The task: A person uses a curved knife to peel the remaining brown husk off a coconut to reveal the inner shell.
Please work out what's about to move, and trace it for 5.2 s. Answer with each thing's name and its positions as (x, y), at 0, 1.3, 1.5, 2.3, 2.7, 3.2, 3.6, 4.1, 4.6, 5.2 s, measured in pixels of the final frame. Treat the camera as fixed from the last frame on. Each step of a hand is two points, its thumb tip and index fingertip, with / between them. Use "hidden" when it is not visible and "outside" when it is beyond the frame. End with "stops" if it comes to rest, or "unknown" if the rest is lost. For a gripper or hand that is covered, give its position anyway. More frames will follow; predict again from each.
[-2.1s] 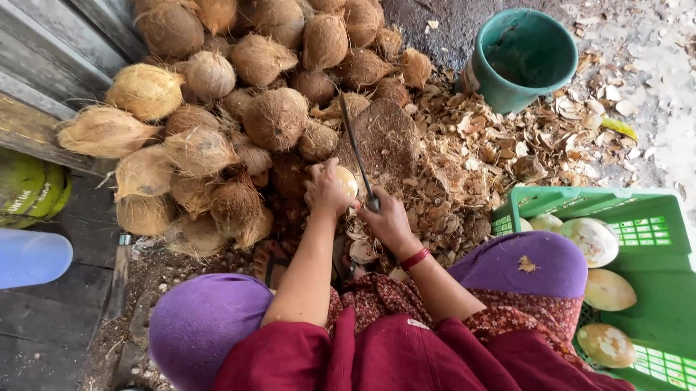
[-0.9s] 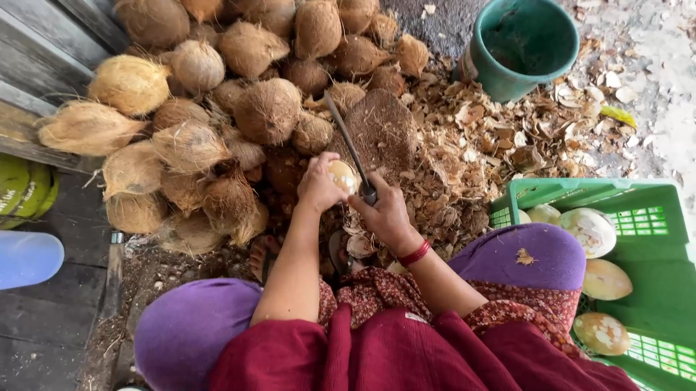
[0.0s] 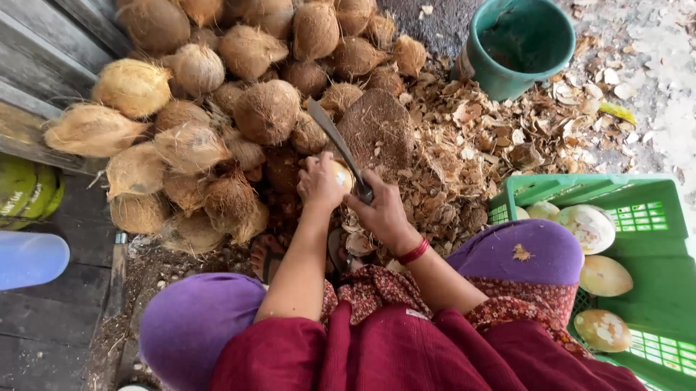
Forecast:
curved knife: (341, 149) (354, 180) (368, 173) (358, 179) (342, 142) (330, 140) (362, 159) (346, 164) (362, 187) (340, 142)
right hand: (344, 196)/(353, 194) (350, 220)/(358, 217) (363, 218)/(372, 222) (361, 227)/(366, 219) (356, 196)/(363, 185) (339, 201)/(353, 193) (356, 217)/(366, 215) (353, 222)/(358, 220) (369, 240)/(373, 239) (342, 198)/(358, 197)

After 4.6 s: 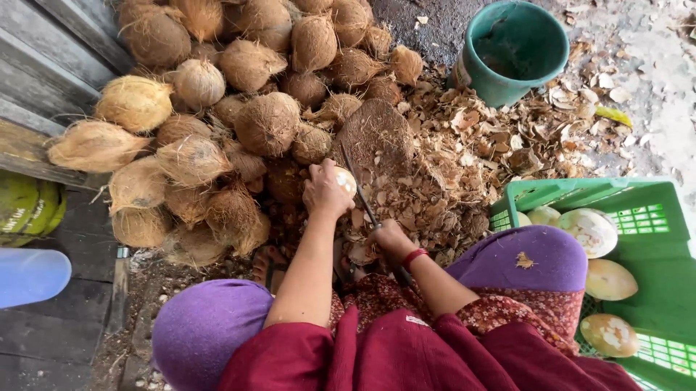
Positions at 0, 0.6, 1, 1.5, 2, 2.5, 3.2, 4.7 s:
curved knife: (361, 195) (337, 153) (360, 175) (349, 173) (363, 193) (335, 169) (364, 190) (363, 161)
left hand: (351, 201)/(333, 164) (345, 204)/(320, 165) (345, 203)/(319, 166) (341, 200)/(322, 164) (344, 201)/(323, 162) (344, 198)/(341, 180) (342, 211)/(335, 173) (343, 201)/(324, 164)
right hand: (369, 248)/(373, 248) (340, 208)/(356, 207) (356, 232)/(362, 229) (352, 227)/(359, 224) (365, 238)/(372, 241) (342, 202)/(355, 203) (363, 240)/(370, 235) (358, 222)/(365, 213)

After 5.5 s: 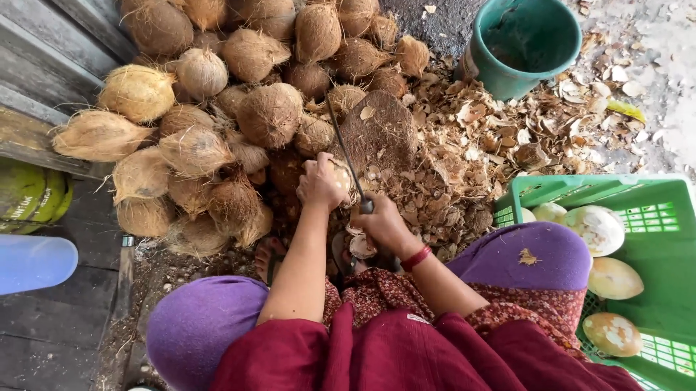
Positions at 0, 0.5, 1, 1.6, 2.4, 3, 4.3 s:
partly peeled coconut: (337, 177) (338, 174) (342, 179) (337, 173) (335, 177) (327, 176) (341, 191)
curved knife: (347, 157) (351, 165) (357, 175) (358, 182) (354, 166) (356, 182) (353, 182)
right hand: (352, 221)/(357, 214) (356, 222)/(362, 218) (359, 237)/(366, 237) (362, 233)/(368, 232) (354, 221)/(362, 221) (362, 232)/(370, 231) (358, 233)/(364, 233)

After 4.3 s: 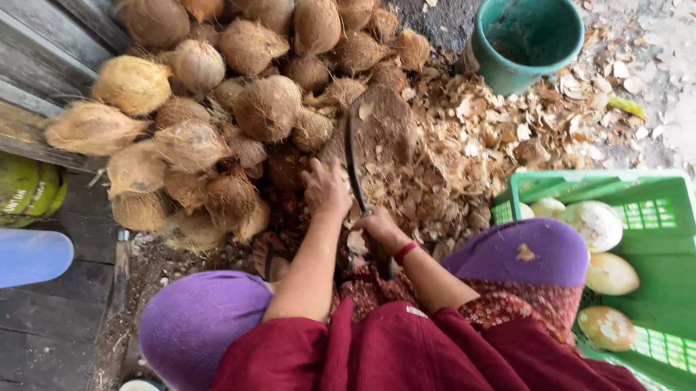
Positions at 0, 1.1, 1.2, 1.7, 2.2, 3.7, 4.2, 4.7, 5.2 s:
partly peeled coconut: (340, 181) (340, 180) (341, 180) (334, 178) (335, 177) (339, 171) (337, 169) (337, 176) (343, 161)
curved knife: (352, 172) (352, 187) (352, 185) (350, 170) (353, 168) (362, 172) (364, 168) (339, 155) (366, 160)
left hand: (335, 188)/(335, 161) (334, 195)/(334, 166) (342, 197)/(333, 162) (344, 200)/(326, 161) (346, 196)/(323, 160) (350, 195)/(335, 154) (342, 195)/(329, 152) (340, 187)/(330, 162) (349, 178)/(343, 142)
right hand: (357, 224)/(363, 223) (349, 233)/(356, 234) (352, 235)/(359, 233) (355, 224)/(360, 221) (356, 224)/(363, 224) (365, 225)/(372, 223) (367, 218)/(373, 222) (347, 196)/(359, 195) (349, 190)/(357, 188)

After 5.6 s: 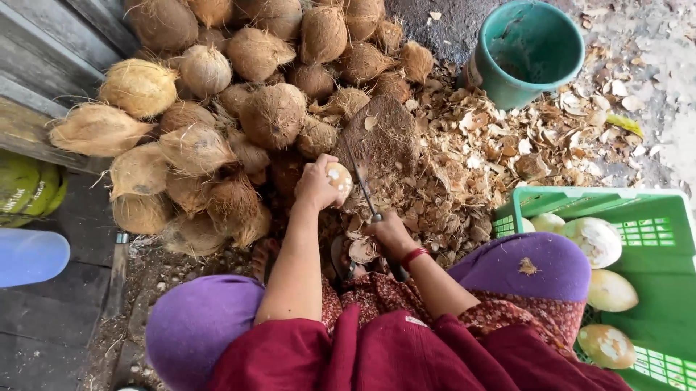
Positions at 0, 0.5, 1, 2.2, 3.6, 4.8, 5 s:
curved knife: (363, 185) (352, 175) (353, 177) (362, 201) (376, 139) (360, 166) (352, 185)
left hand: (339, 205)/(336, 162) (335, 208)/(332, 167) (345, 202)/(327, 162) (345, 195)/(321, 164) (348, 201)/(338, 169) stops
right hand: (361, 233)/(368, 230) (357, 233)/(365, 229) (355, 234)/(363, 231) (360, 234)/(368, 233) (357, 224)/(364, 216) (348, 209)/(359, 211) (352, 239)/(360, 242)

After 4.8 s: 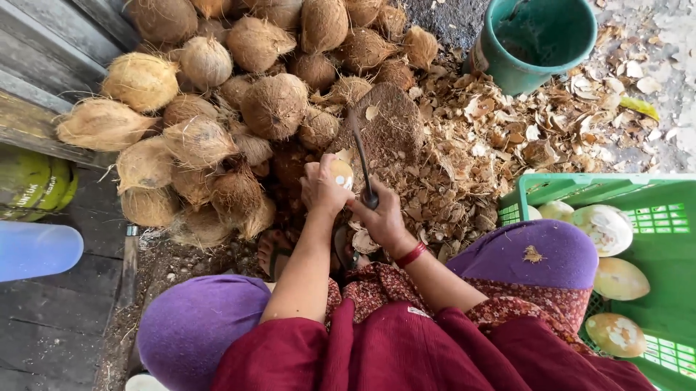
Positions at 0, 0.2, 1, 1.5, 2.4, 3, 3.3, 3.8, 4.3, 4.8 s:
partly peeled coconut: (339, 177) (336, 180) (332, 188) (331, 187) (327, 185) (333, 187) (336, 192) (336, 187) (334, 181) (328, 183)
curved knife: (361, 155) (353, 174) (350, 177) (353, 184) (323, 159) (351, 183) (331, 160) (339, 157) (342, 155) (358, 182)
left hand: (350, 199)/(336, 161) (345, 199)/(335, 162) (340, 205)/(333, 172) (339, 206)/(333, 173) (340, 203)/(318, 160) (343, 209)/(334, 166) (335, 204)/(329, 170) (335, 203)/(328, 166) (338, 199)/(325, 163) (340, 203)/(319, 166)
right hand: (349, 199)/(360, 201) (354, 229)/(362, 232) (353, 233)/(360, 232) (353, 237)/(359, 236) (333, 218)/(342, 208) (355, 232)/(362, 230) (340, 209)/(352, 207) (341, 214)/(349, 212) (340, 218)/(350, 216) (360, 226)/(369, 227)

